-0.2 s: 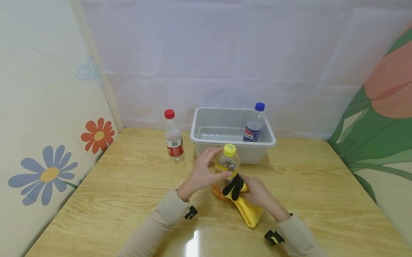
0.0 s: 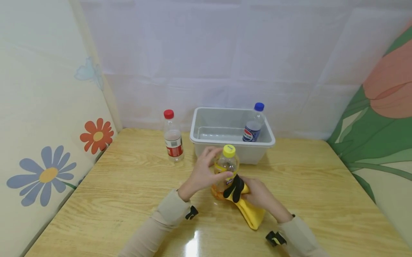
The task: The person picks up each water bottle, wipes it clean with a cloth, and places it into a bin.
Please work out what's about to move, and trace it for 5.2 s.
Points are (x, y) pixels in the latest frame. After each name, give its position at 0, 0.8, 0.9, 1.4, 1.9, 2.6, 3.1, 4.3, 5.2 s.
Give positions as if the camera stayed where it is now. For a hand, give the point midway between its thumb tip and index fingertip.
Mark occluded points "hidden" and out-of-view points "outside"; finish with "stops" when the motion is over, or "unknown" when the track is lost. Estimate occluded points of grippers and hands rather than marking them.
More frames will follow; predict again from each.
yellow and black cloth: (246, 203) (251, 196) (251, 193) (255, 186) (253, 180) (250, 177) (247, 180) (243, 186) (240, 198)
left hand: (233, 162) (229, 164) (229, 164) (227, 162) (225, 163) stops
right hand: (242, 187) (249, 182) (250, 181) (259, 174) (259, 170) (253, 166) (246, 167) (244, 173) (240, 183)

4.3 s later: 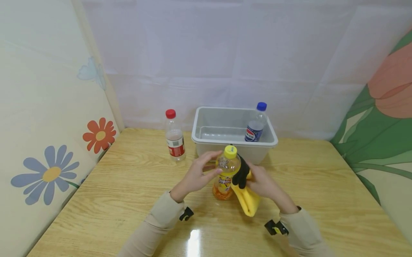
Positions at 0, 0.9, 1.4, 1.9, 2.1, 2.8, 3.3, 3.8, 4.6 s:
yellow and black cloth: (245, 186) (242, 198) (242, 200) (243, 201) (244, 201) (249, 196) (252, 187) (250, 183) (246, 184)
right hand: (246, 174) (242, 183) (240, 184) (239, 184) (240, 184) (248, 182) (255, 177) (255, 172) (248, 171)

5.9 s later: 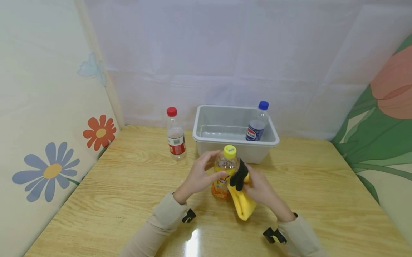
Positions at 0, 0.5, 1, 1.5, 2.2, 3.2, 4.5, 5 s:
yellow and black cloth: (241, 191) (240, 196) (240, 199) (240, 201) (243, 204) (246, 204) (249, 184) (246, 182)
right hand: (244, 176) (242, 180) (240, 184) (240, 185) (241, 188) (245, 189) (255, 173) (251, 170)

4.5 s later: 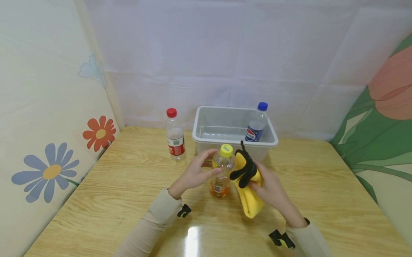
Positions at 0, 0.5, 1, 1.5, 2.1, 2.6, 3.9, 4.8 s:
yellow and black cloth: (248, 185) (245, 183) (243, 184) (241, 187) (239, 191) (237, 196) (241, 203) (249, 189)
right hand: (254, 173) (250, 170) (247, 171) (244, 172) (243, 177) (240, 181) (240, 188) (253, 178)

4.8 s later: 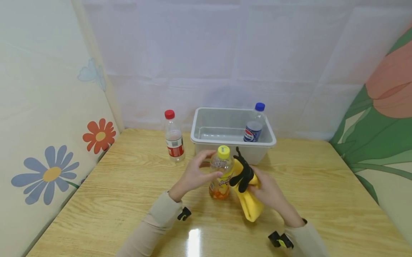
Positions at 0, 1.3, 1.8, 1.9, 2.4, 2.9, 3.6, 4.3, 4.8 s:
yellow and black cloth: (247, 189) (241, 184) (239, 188) (239, 190) (238, 194) (239, 197) (260, 194) (278, 203) (277, 200)
right hand: (250, 178) (244, 172) (241, 175) (241, 175) (240, 179) (239, 181) (259, 181) (274, 193) (272, 194)

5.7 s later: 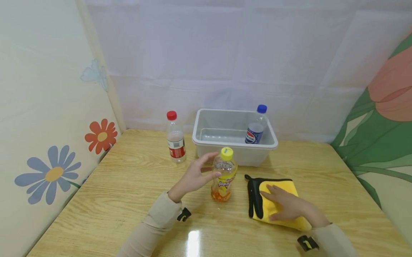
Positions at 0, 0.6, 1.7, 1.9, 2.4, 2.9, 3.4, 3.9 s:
yellow-capped iced tea bottle: (223, 177) (223, 177) (224, 177) (224, 177) (225, 174) (222, 153) (225, 132) (227, 108)
left hand: (223, 164) (223, 165) (225, 165) (225, 165) (227, 161) (223, 141) (226, 117) (229, 91)
right hand: (269, 206) (277, 170) (283, 144) stops

